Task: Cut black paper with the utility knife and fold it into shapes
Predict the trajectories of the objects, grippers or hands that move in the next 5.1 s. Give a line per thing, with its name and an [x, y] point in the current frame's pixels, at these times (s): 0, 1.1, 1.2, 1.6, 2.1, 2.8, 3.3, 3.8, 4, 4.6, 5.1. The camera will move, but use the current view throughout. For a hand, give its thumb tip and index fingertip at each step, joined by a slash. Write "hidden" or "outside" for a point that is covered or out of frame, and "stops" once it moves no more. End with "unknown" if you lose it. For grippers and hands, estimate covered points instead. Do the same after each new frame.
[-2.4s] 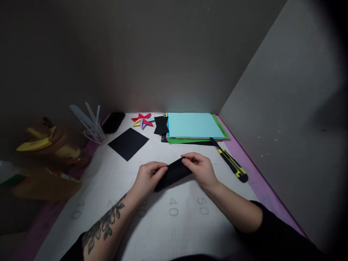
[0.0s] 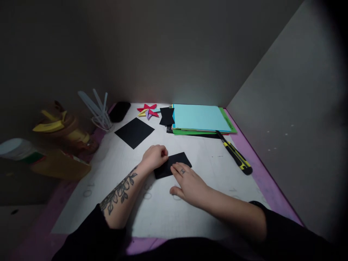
black paper sheet: [172, 164] [172, 165] [172, 165] [172, 165] [167, 164] [165, 150] stops
left hand: [165, 157]/[166, 156] [166, 158]/[167, 157] [166, 158]/[167, 157] [166, 158]/[166, 157] [162, 153]/[164, 153] [163, 169]/[168, 160] [163, 170]/[164, 162] [156, 175]/[156, 166] [156, 175]/[156, 166] [151, 173]/[154, 167] [152, 164]/[154, 155]
right hand: [169, 189]/[170, 168] [165, 201]/[164, 176] [172, 196]/[172, 174] [188, 184]/[189, 169] [180, 170]/[169, 166] [177, 162]/[168, 159] [184, 163]/[173, 156] [192, 160]/[182, 152] [193, 160]/[183, 151] [192, 160]/[183, 151] [188, 155]/[184, 148]

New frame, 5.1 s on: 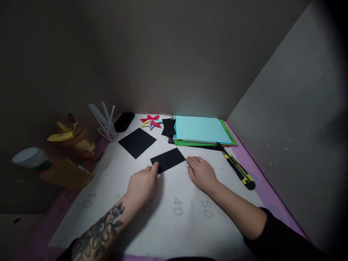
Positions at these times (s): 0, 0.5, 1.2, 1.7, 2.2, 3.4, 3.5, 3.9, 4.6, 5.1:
left hand: [154, 174]/[156, 165] [153, 158]/[152, 162] [150, 156]/[149, 162] [158, 164]/[155, 163] [172, 178]/[170, 180] [166, 186]/[168, 180] [167, 186]/[169, 178] [169, 187]/[167, 184] [173, 187]/[174, 172] [172, 187]/[173, 173]
right hand: [190, 166]/[185, 158] [187, 167]/[183, 157] [187, 168]/[183, 157] [181, 181]/[175, 163] [181, 175]/[171, 165] [185, 176]/[180, 176] [185, 172]/[182, 173] [178, 163]/[180, 168] [177, 160]/[178, 165] [176, 160]/[178, 164]

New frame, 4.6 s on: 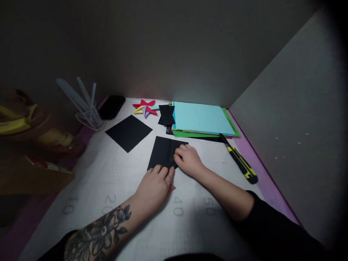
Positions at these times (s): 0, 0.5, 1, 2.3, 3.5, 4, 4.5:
left hand: [172, 185]/[173, 169] [172, 186]/[173, 169] [175, 188]/[173, 172] [163, 165]/[161, 153] [177, 202]/[170, 174] [173, 197]/[167, 177] [170, 191]/[170, 173]
right hand: [176, 155]/[178, 159] [176, 154]/[177, 159] [176, 155]/[177, 158] [180, 163]/[170, 160] stops

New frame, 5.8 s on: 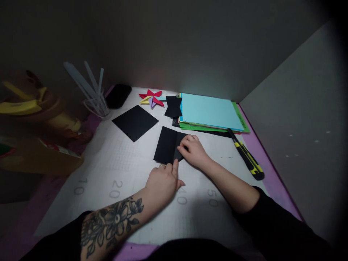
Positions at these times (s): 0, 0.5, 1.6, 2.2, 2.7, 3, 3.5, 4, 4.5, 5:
left hand: [182, 183]/[176, 161] [181, 183]/[176, 161] [182, 183]/[177, 162] [181, 182]/[176, 161] [170, 186]/[171, 168] [170, 187]/[169, 169] [173, 185]/[175, 164] [175, 187]/[173, 167] [174, 186]/[174, 167] [148, 149]/[140, 156]
right hand: [179, 146]/[180, 150] [178, 146]/[181, 151] [184, 152]/[178, 151] [193, 160]/[191, 151] [180, 176]/[176, 159] [180, 185]/[173, 165] [182, 190]/[175, 165] [182, 172]/[182, 159] [193, 159]/[193, 150] [190, 166]/[194, 172]

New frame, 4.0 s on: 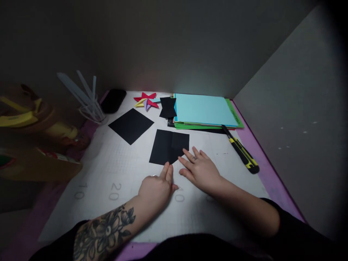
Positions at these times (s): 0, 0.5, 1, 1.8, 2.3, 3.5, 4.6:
left hand: [173, 186]/[170, 167] [172, 185]/[171, 167] [144, 151]/[137, 158] [152, 160]/[157, 162] [159, 175]/[167, 167] [166, 156]/[162, 160] [163, 154]/[160, 158]
right hand: [179, 171]/[178, 158] [189, 158]/[189, 149] [185, 164]/[190, 170] [182, 170]/[175, 157] [182, 172]/[172, 161] [186, 170]/[175, 167] [188, 167]/[174, 163]

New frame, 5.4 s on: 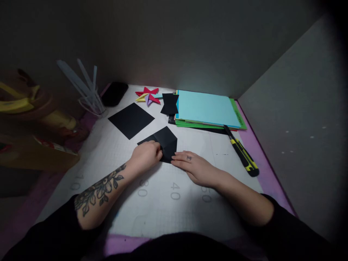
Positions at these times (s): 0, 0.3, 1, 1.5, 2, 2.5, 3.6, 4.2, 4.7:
left hand: [160, 151]/[157, 155] [161, 151]/[157, 155] [160, 152]/[156, 155] [160, 152]/[157, 155] [160, 152]/[157, 155] [160, 152]/[157, 155] [163, 156]/[166, 153] [160, 158]/[166, 153] [157, 155]/[166, 155]
right hand: [186, 168]/[170, 164] [184, 166]/[168, 156] [168, 146]/[167, 147] [167, 145]/[168, 147] [167, 145]/[167, 147] [166, 145]/[167, 147] [167, 144]/[165, 143] [177, 175]/[170, 166] [162, 174]/[159, 163]

